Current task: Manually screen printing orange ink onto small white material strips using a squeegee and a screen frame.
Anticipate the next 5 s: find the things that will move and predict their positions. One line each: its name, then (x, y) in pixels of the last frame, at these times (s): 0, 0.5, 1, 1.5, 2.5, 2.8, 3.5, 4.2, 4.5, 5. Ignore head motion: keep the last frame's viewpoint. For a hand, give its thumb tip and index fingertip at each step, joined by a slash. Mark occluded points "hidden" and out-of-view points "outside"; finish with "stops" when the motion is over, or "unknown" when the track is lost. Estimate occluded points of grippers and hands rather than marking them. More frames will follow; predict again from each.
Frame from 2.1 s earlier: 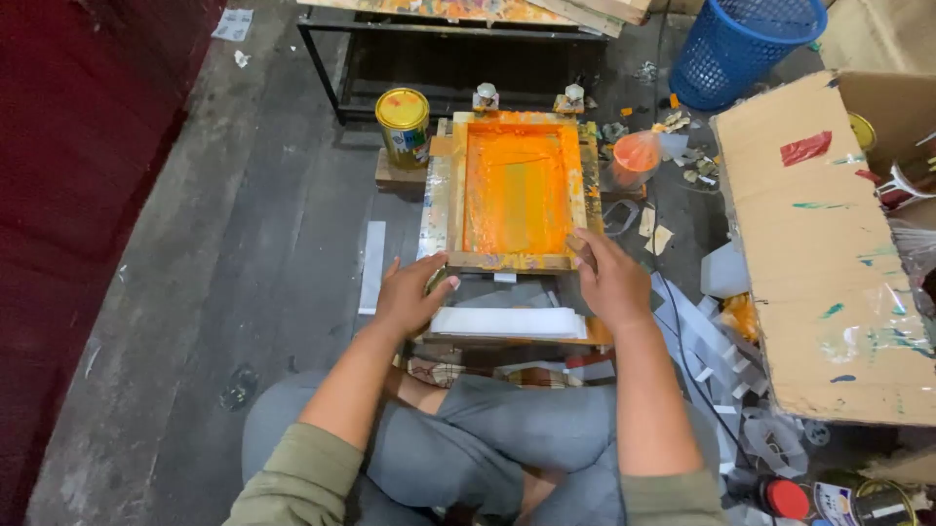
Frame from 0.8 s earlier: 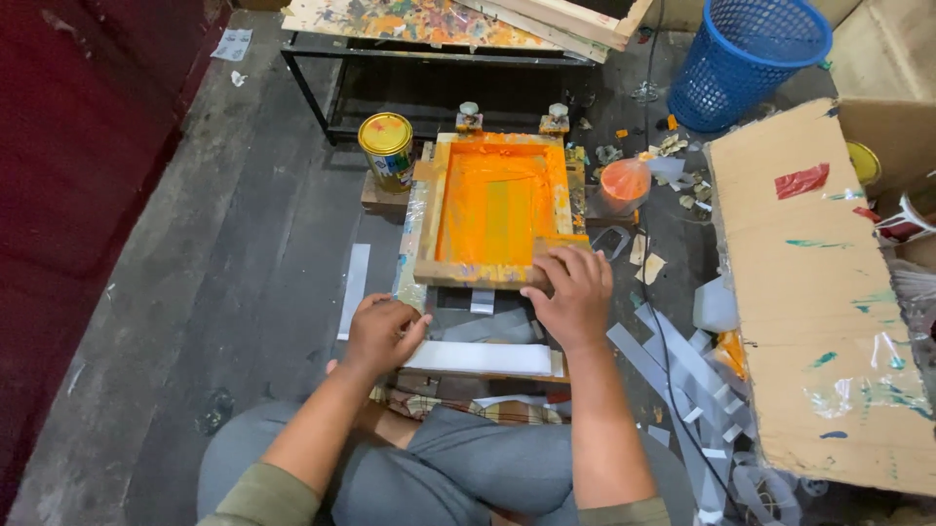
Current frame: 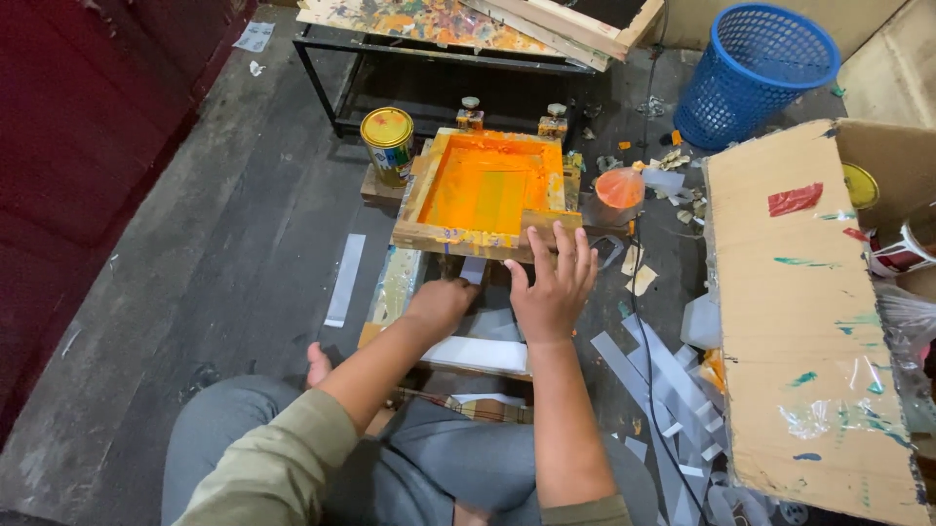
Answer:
wooden screen frame with orange ink: (486, 193) (474, 209) stops
wooden squeegee: (551, 229) (533, 262) (542, 272) (525, 277) stops
translucent white strip: (472, 272) (425, 327) (450, 316) (455, 312) (478, 316) (476, 314) (440, 300) (422, 297) (415, 295) (363, 311)
left hand: (455, 304)/(470, 293) (342, 345)/(357, 337) (378, 337)/(375, 313) (405, 326)/(403, 311) (411, 313)/(413, 319) (393, 301)/(404, 317) (362, 282)/(371, 289) (345, 274)/(353, 282) (319, 269)/(361, 259) (413, 337)/(438, 313)
right hand: (508, 261)/(527, 232) (499, 287)/(515, 246) (504, 287)/(513, 257) (433, 319)/(435, 292) (455, 312)/(450, 299) (473, 307)/(471, 293) (501, 301)/(502, 288) (493, 306)/(492, 289) (490, 306)/(490, 290) (442, 331)/(437, 313)

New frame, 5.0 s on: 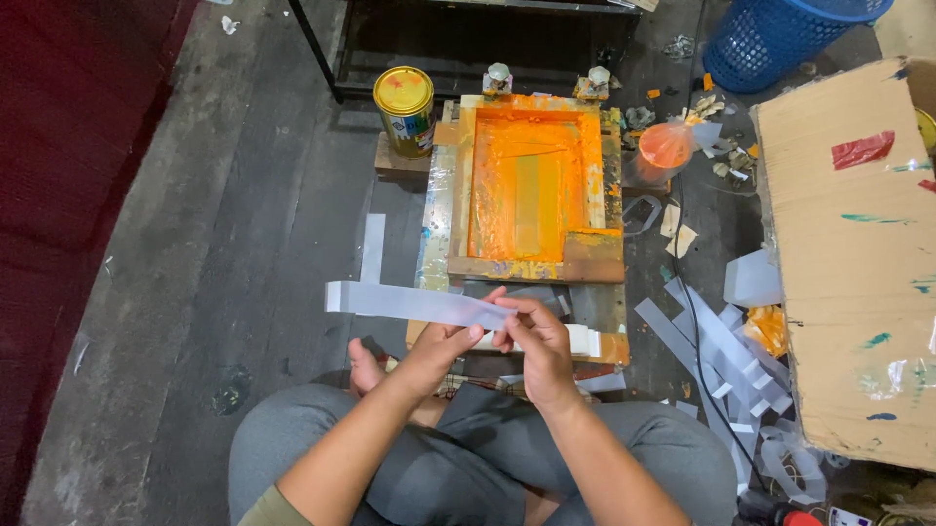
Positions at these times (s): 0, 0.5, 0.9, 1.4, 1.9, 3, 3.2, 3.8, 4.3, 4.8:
translucent white strip: (420, 304) (401, 310) (400, 311) (399, 311) (403, 315) (421, 313) (424, 315) (435, 312) (441, 310) (452, 309)
left hand: (487, 330)/(500, 300) (493, 320)/(506, 323) (479, 322)/(489, 326) (483, 316)/(487, 319) (493, 311)/(480, 318) (486, 298)/(489, 297) (482, 299)/(493, 299) (473, 297)/(498, 290) (466, 296)/(493, 286) (458, 295)/(489, 282)
right hand: (508, 318)/(498, 299) (492, 329)/(479, 307) (492, 331)/(482, 307) (494, 330)/(483, 305) (496, 327)/(486, 303) (510, 320)/(498, 298) (514, 322)/(503, 300) (525, 318)/(517, 296) (529, 315)/(522, 295) (538, 312)/(532, 292)

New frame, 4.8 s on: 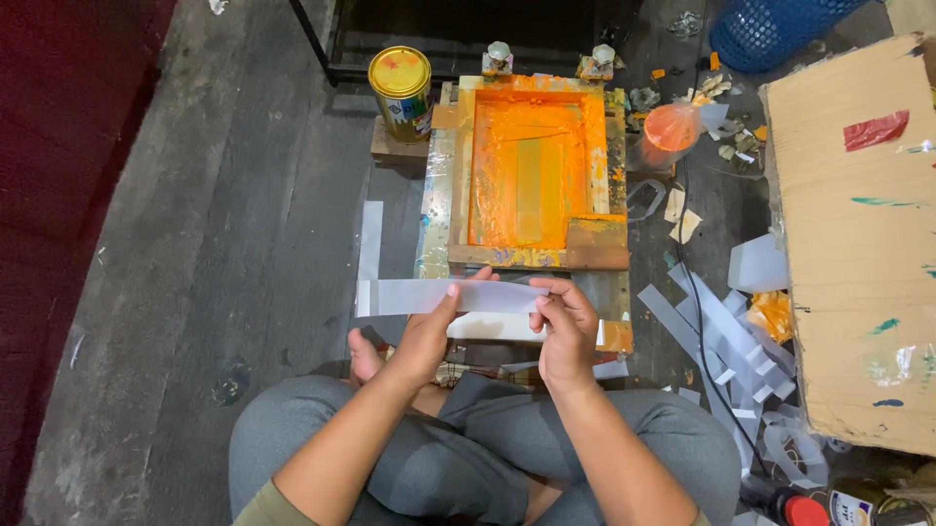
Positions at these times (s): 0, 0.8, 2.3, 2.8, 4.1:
translucent white strip: (452, 297) (473, 290) (507, 269) (509, 268) (537, 297)
left hand: (459, 283)/(490, 269) (455, 274)/(485, 268) (427, 270)/(430, 264) (427, 273)/(431, 260) (457, 287)/(450, 265)
right hand: (541, 299)/(534, 279) (564, 295)/(558, 275) (597, 284)/(592, 270) (604, 283)/(593, 276) (537, 296)/(533, 269)

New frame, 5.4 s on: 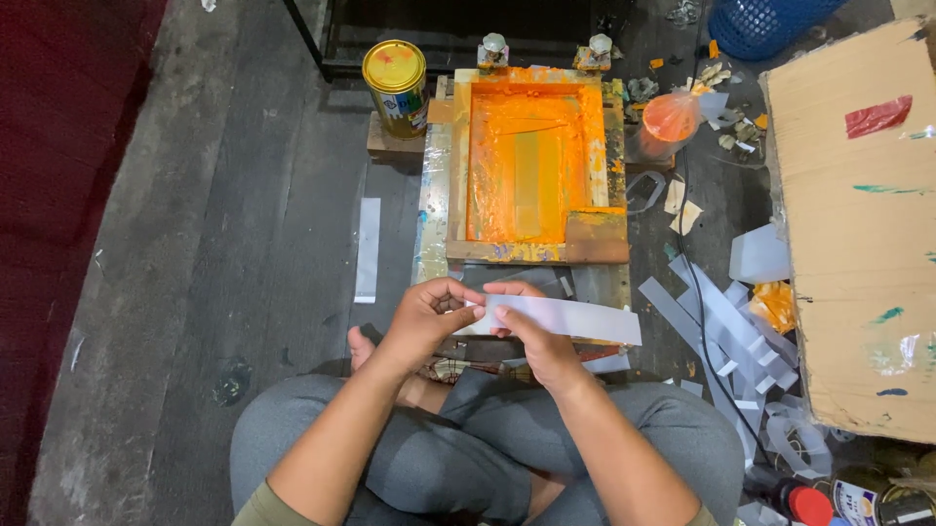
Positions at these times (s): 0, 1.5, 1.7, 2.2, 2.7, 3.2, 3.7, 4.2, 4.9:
translucent white strip: (556, 316) (539, 309) (532, 307) (511, 293) (465, 282) (449, 275) (431, 289) (412, 307) (432, 311)
left hand: (484, 317)/(480, 301) (459, 292)/(452, 270) (452, 288)/(445, 267) (431, 276)/(425, 257) (387, 263)/(366, 250) (365, 248)/(347, 233) (448, 289)/(470, 255) (495, 320)/(492, 338) (478, 313)/(484, 312)
right hand: (497, 307)/(490, 287) (518, 294)/(502, 275) (519, 295)/(502, 276) (529, 288)/(512, 267) (532, 286)/(517, 264) (533, 285)/(519, 266) (518, 296)/(505, 276) (488, 319)/(476, 297) (497, 321)/(489, 287)

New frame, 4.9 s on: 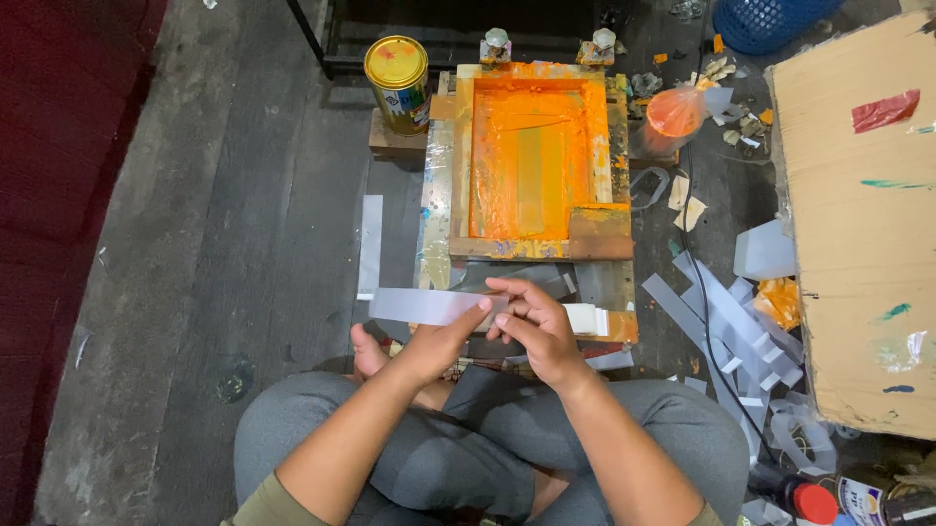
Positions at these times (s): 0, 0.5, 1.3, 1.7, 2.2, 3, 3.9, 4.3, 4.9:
translucent white strip: (434, 307) (438, 303) (490, 269) (488, 275) (518, 355) (493, 336) (358, 222) (362, 230) (364, 233)
left hand: (481, 308)/(487, 307) (484, 291)/(487, 281) (432, 242)/(447, 238) (426, 251)/(427, 251) (444, 298)/(439, 277) (426, 303)/(423, 289) (364, 264)/(373, 260) (378, 276)/(381, 272) (397, 303)/(396, 276)
right hand: (500, 317)/(491, 283) (512, 312)/(501, 279) (574, 274)/(572, 245) (568, 281)/(568, 247) (573, 376)/(571, 337) (570, 347)/(569, 305) (378, 172)/(369, 163) (387, 189)/(381, 184) (379, 200)/(378, 186)

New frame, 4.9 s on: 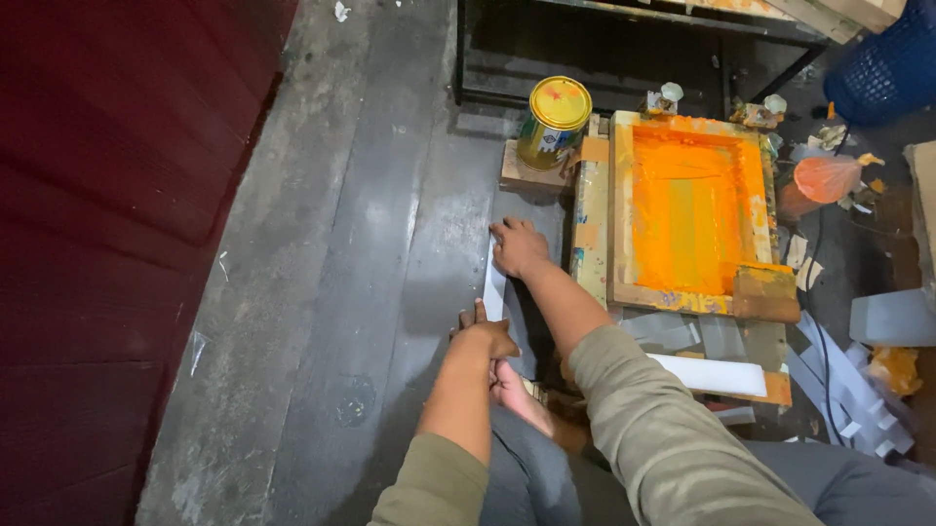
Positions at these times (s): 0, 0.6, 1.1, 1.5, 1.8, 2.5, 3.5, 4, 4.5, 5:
translucent white strip: (494, 281) (505, 270) (549, 306) stops
left hand: (515, 352)/(505, 321) (523, 318)/(493, 293) (552, 310)/(532, 259) (646, 401)/(638, 326) (632, 405)/(630, 338) (615, 391)/(610, 344) (608, 390)/(604, 350) stops
right hand: (498, 245)/(493, 229) (512, 313)/(505, 264) (694, 392)/(693, 344) (747, 382)/(761, 328) (701, 396)/(702, 343) (690, 394)/(685, 357) (695, 388)/(686, 362) stops

